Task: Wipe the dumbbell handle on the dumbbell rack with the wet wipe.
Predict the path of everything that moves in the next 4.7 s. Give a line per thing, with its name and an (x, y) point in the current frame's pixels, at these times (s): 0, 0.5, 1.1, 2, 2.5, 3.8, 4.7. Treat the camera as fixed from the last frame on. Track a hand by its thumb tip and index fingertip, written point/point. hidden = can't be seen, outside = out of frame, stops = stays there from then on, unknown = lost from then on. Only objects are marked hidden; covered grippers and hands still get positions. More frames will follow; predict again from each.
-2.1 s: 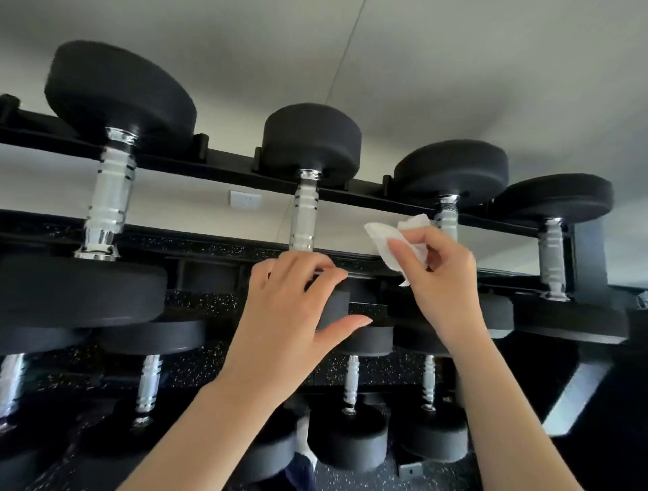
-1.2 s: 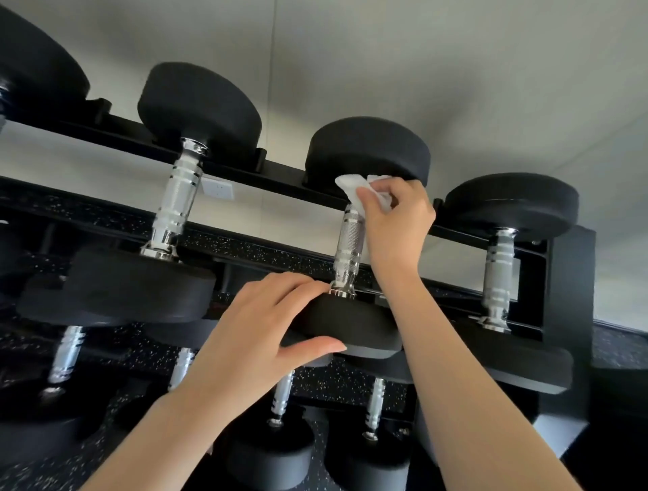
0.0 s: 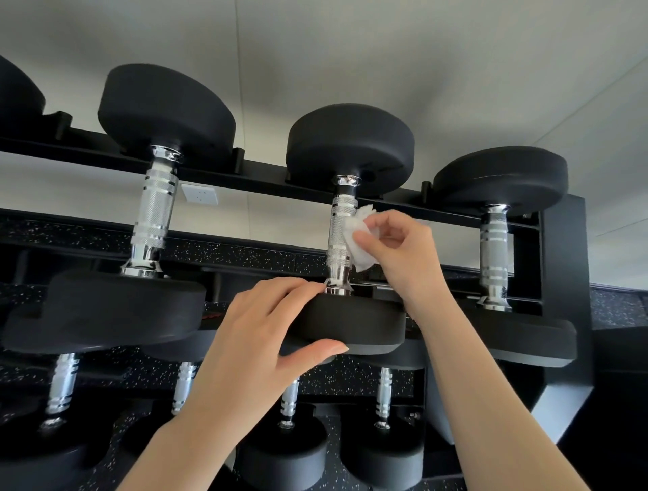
white wet wipe: (359, 235) (361, 199) (359, 219) (353, 269) (324, 274) (325, 227) (563, 266)
left hand: (346, 339)/(328, 289) (346, 339)/(330, 288) (349, 337)/(331, 284) (345, 336)/(327, 285) (343, 337)/(325, 286) (338, 337)/(322, 286) (507, 341)/(468, 300)
right hand: (353, 233)/(358, 228) (359, 194)/(361, 191) (354, 226)/(345, 217) (348, 276)/(359, 266) (318, 275)/(318, 269) (322, 225)/(325, 226) (564, 251)/(565, 254)

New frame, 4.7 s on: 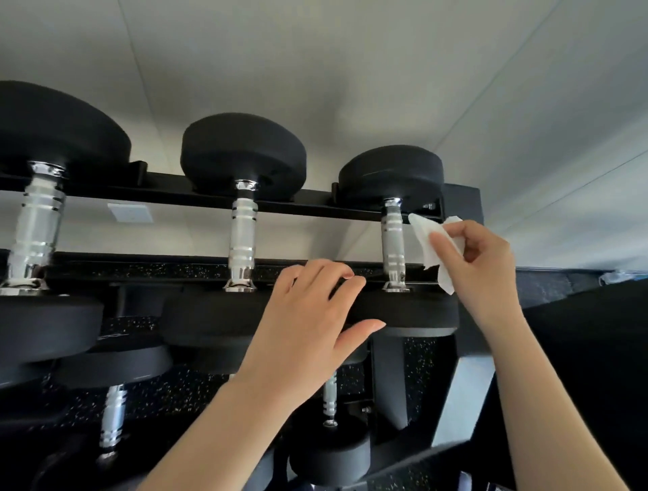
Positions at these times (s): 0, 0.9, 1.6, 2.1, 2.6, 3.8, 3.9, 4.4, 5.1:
white wet wipe: (432, 246) (393, 205) (404, 281) (411, 276) (409, 239) (405, 263) (408, 268) (414, 275) (379, 264)
left hand: (377, 315)/(354, 284) (435, 319)/(403, 288) (434, 321)/(405, 288) (434, 320)/(406, 288) (435, 319)/(408, 287) (436, 318)/(407, 284) (436, 319)/(408, 284) (434, 319)/(404, 286) (432, 321)/(403, 287)
right hand: (433, 233)/(432, 235) (399, 200)/(400, 193) (402, 287)/(408, 278) (402, 285)/(409, 280) (403, 228)/(404, 224) (397, 256)/(404, 254) (401, 265)/(412, 262) (407, 279)/(416, 275) (376, 254)/(373, 252)

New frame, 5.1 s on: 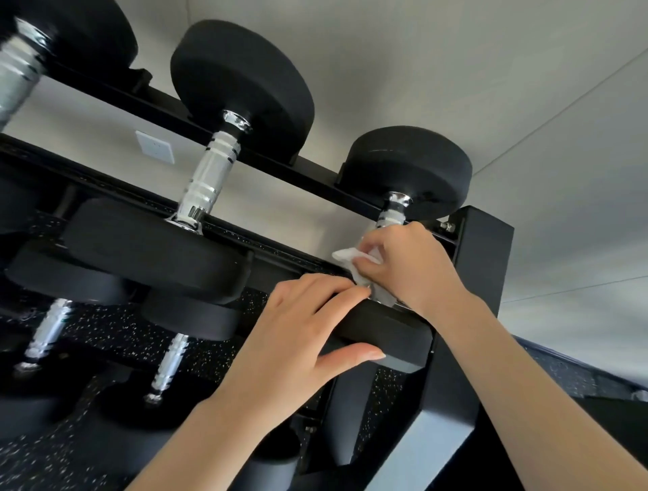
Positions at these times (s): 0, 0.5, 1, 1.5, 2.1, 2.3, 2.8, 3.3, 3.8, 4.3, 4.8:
white wet wipe: (357, 263) (382, 203) (405, 225) (403, 236) (399, 246) (397, 269) (410, 263) (406, 229) (401, 236) (411, 262) (401, 247)
right hand: (357, 249)/(355, 248) (384, 189)/(386, 197) (417, 208)/(417, 206) (404, 217)/(410, 210) (406, 228)/(396, 237) (405, 252)/(400, 262) (425, 246)/(421, 245) (412, 215)/(410, 211) (405, 225)/(401, 228) (417, 242)/(416, 246) (409, 230)/(407, 229)

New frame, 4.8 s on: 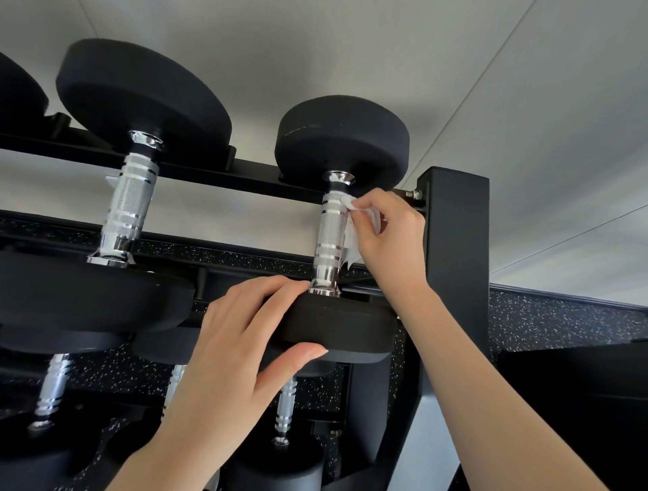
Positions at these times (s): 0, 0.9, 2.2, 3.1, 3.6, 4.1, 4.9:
white wet wipe: (353, 228) (355, 214) (397, 246) (346, 489) (314, 483) (293, 392) (283, 437)
left hand: (322, 335)/(313, 281) (322, 337)/(312, 284) (324, 337)/(311, 281) outside outside outside/(259, 462) outside/(259, 461)
right hand: (358, 208)/(355, 207) (358, 205)/(355, 190) (408, 231)/(405, 226) (360, 462)/(353, 463) (323, 467)/(320, 457) (301, 385)/(298, 382) (279, 438)/(278, 436)

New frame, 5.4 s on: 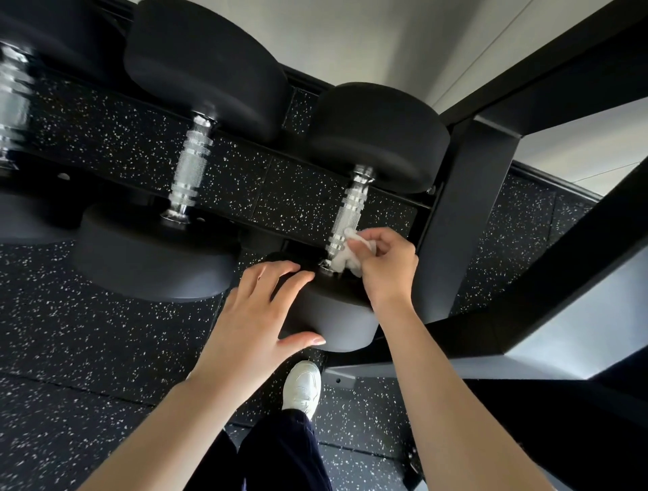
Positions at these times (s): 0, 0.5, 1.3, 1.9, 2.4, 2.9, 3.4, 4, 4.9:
white wet wipe: (351, 253) (371, 196) (352, 232) (352, 259) (335, 257) (339, 223) (352, 186) (324, 257) (395, 250)
right hand: (349, 236)/(353, 237) (375, 181)/(380, 184) (353, 237)/(338, 226) (347, 258)/(348, 254) (324, 262)/(319, 255) (333, 226)/(327, 217) (346, 178)/(344, 170) (313, 251)/(310, 250) (395, 222)/(395, 220)

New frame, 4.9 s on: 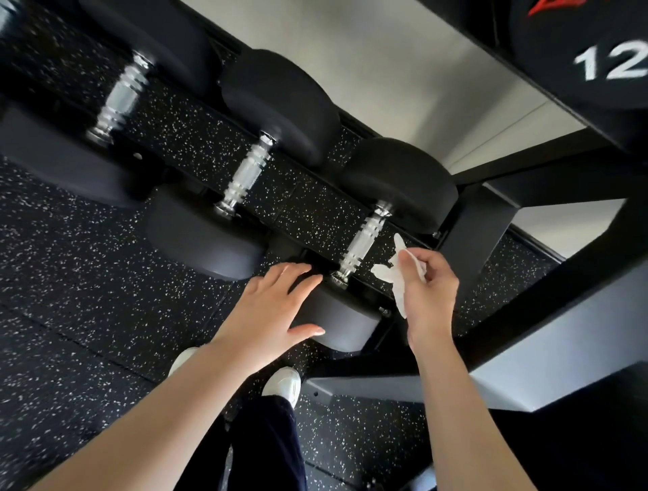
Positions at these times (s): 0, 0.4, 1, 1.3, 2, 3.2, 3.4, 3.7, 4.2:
white wet wipe: (398, 273) (292, 222) (265, 142) (251, 154) (238, 208) (260, 156) (256, 162) (249, 191) (241, 211)
left hand: (320, 329)/(313, 277) (232, 279)/(223, 230) (189, 248)/(194, 201) (188, 248)/(195, 202) (190, 242)/(194, 200) stops
right hand: (402, 251)/(402, 250) (296, 214)/(296, 208) (269, 141)/(271, 137) (247, 154)/(251, 149) (239, 203)/(237, 196) (270, 162)/(272, 156) (265, 170)/(270, 167) (252, 194)/(255, 189) (238, 217)/(241, 210)

